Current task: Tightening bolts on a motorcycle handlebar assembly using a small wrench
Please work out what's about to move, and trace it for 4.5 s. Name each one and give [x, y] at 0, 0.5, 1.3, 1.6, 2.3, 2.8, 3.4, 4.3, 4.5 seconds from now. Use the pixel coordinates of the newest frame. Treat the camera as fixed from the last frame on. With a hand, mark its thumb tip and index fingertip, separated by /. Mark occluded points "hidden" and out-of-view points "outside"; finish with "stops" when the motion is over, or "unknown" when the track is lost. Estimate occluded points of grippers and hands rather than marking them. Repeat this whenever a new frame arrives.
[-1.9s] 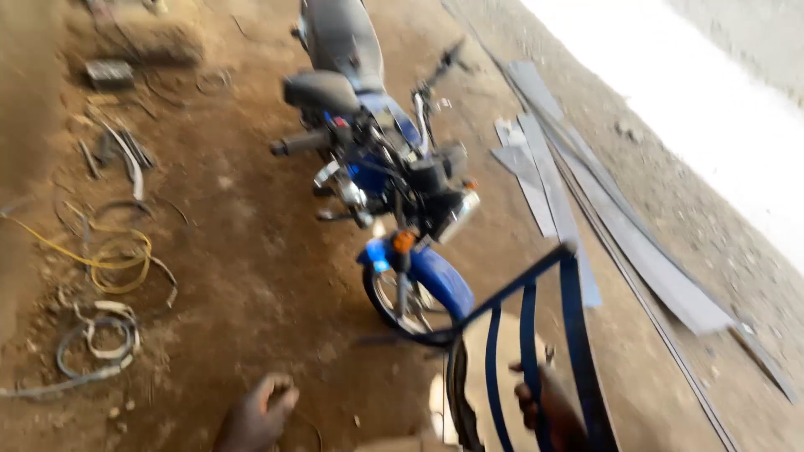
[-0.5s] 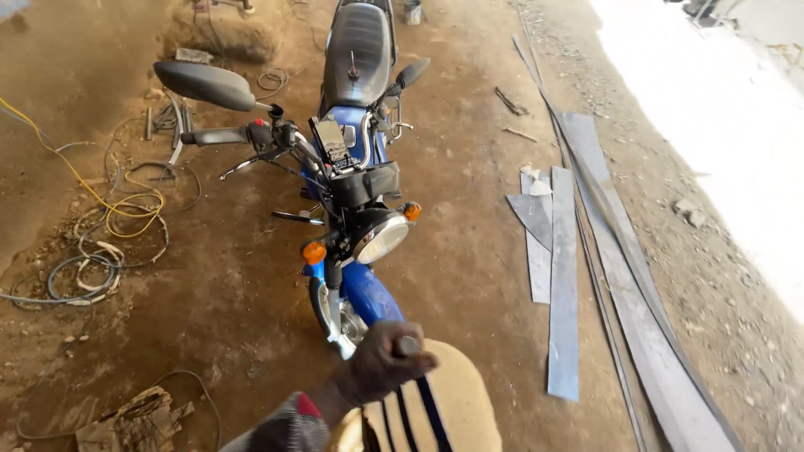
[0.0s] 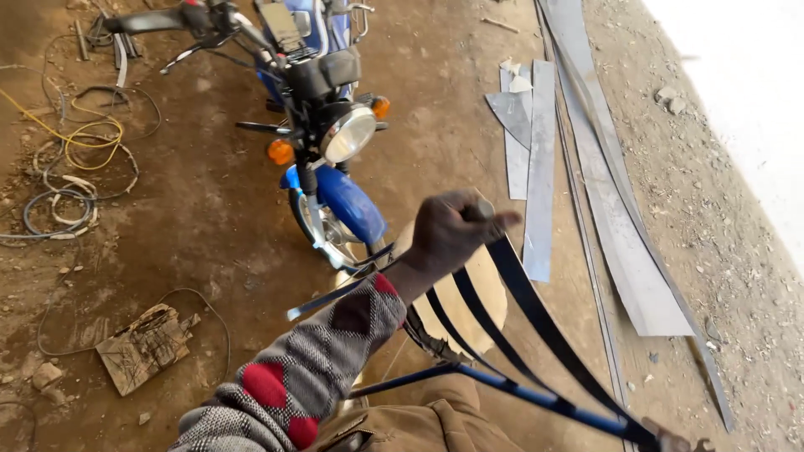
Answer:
blue metal chair with round beige seat: [459, 308] [573, 114] [515, 77] [502, 68] hidden hidden hidden hidden hidden
small silver wrench: hidden [731, 323] hidden hidden [346, 22] [376, 40] [407, 37] [337, 36] [341, 33]
left hand: [518, 217]/[483, 224] [563, 41]/[534, 74] [440, 126]/[443, 121] [303, 71]/[294, 71] [304, 75]/[287, 81] [346, 57]/[333, 66] [381, 24]/[373, 23] [343, 45]/[318, 57] [342, 48]/[319, 56]

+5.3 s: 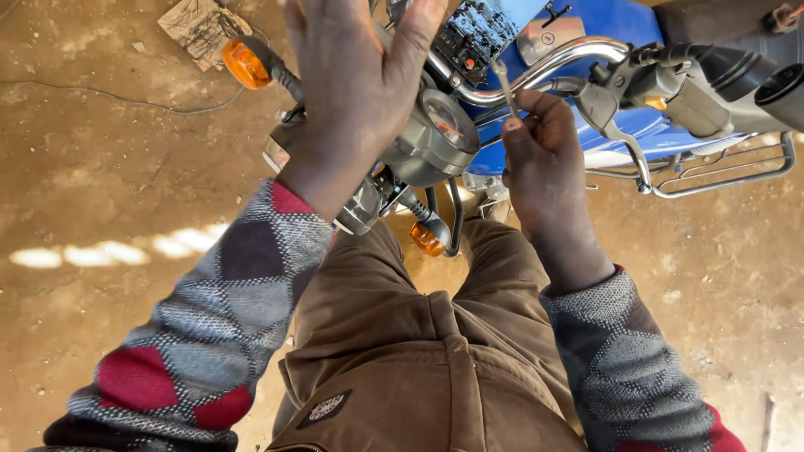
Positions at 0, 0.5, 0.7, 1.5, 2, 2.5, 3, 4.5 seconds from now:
small silver wrench: [507, 95] [484, 94] [480, 87] [477, 82] [496, 62] [523, 35] [513, 84] [499, 99]
right hand: [511, 124]/[513, 101] [493, 113]/[498, 98] [490, 108]/[491, 96] [480, 102]/[485, 97] [418, 80]/[420, 85] [492, 39]/[495, 31] [532, 105]/[528, 84] [502, 128]/[511, 99]

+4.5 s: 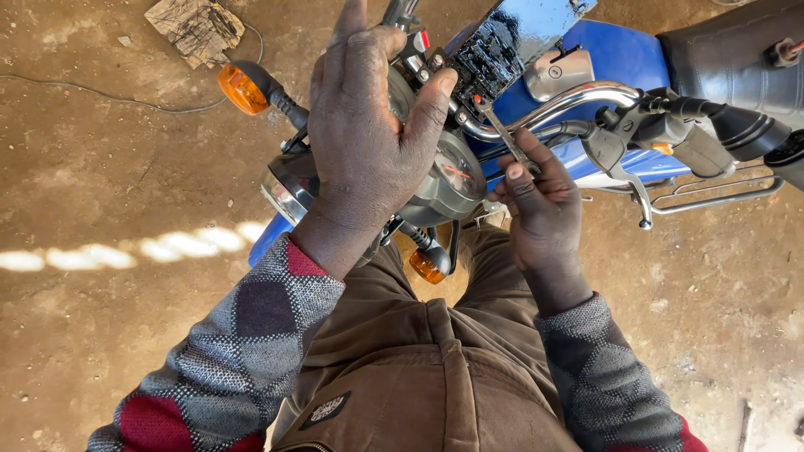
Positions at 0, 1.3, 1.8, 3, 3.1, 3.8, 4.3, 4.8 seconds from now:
small silver wrench: [507, 138] hidden [514, 132] [493, 123] [492, 122] [484, 117] [495, 121] [504, 125]
left hand: [447, 75]/[403, 45] [428, 77]/[401, 46] [442, 76]/[412, 48] [437, 77]/[407, 45] [435, 78]/[407, 46] [436, 78]/[405, 46] [420, 71]/[402, 47] [440, 75]/[409, 49]
right hand: [510, 169]/[519, 137] [443, 84]/[448, 97] [531, 165]/[527, 145] [490, 164]/[495, 132] [490, 166]/[495, 134] [464, 160]/[465, 127] [438, 111]/[452, 118] [525, 166]/[519, 140]

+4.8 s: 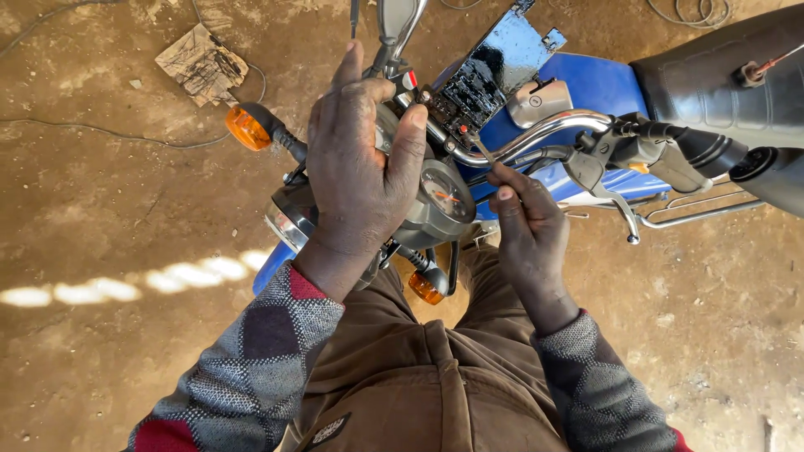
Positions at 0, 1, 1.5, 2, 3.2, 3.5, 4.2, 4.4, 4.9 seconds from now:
small silver wrench: [485, 153] [503, 159] [512, 162] [479, 156] [463, 150] [479, 155] [517, 164] [496, 160] [486, 152]
left hand: [419, 114]/[392, 93] [407, 113]/[387, 91] [420, 114]/[398, 95] [420, 112]/[396, 96] [417, 114]/[387, 95] [401, 114]/[384, 94] [418, 111]/[396, 95] stops
right hand: [507, 189]/[501, 166] [409, 116]/[426, 129] [533, 183]/[524, 162] [481, 190]/[486, 162] [444, 192]/[439, 166] [414, 154]/[417, 152] [541, 187]/[536, 173] [511, 185]/[509, 161] [498, 178]/[488, 154]

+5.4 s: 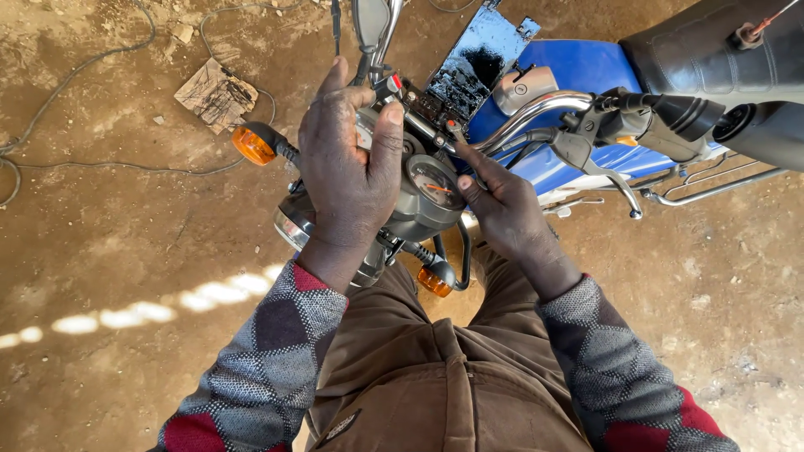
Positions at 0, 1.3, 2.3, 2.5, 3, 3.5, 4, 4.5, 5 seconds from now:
small silver wrench: [461, 141] [481, 145] [462, 144] [460, 142] [458, 143] [461, 143] [497, 130] [536, 117] [487, 141]
left hand: [394, 110]/[352, 74] [391, 110]/[373, 98] [392, 111]/[373, 101] [392, 111]/[373, 100] [393, 112]/[373, 100] [395, 111]/[374, 103] [376, 111]/[366, 99] [387, 107]/[358, 80] [391, 110]/[374, 100]
right hand: [463, 177]/[458, 143] [500, 167]/[490, 142] [470, 181]/[469, 149] [470, 181]/[468, 149] [465, 181]/[461, 149] [468, 188]/[458, 154] [377, 100]/[405, 113] [539, 140]/[545, 120] [500, 165]/[499, 145]

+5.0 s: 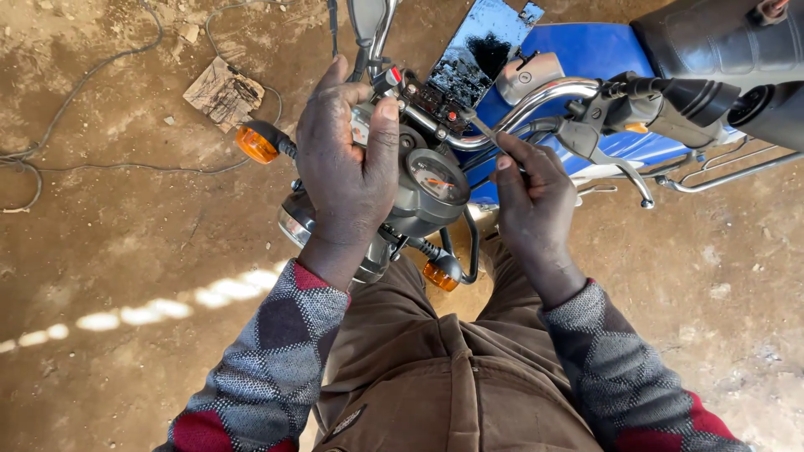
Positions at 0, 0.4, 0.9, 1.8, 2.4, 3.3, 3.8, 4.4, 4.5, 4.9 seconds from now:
small silver wrench: [489, 133] [477, 133] [473, 135] [489, 123] [503, 113] [482, 139] [480, 126] stops
right hand: [503, 158]/[502, 137] [498, 155]/[493, 133] [491, 165]/[484, 140] [433, 152]/[436, 129] [511, 135]/[504, 126] [500, 160]/[493, 141] [511, 147]/[493, 128] [515, 133]/[491, 122] [523, 135]/[491, 124] [517, 131]/[491, 125]

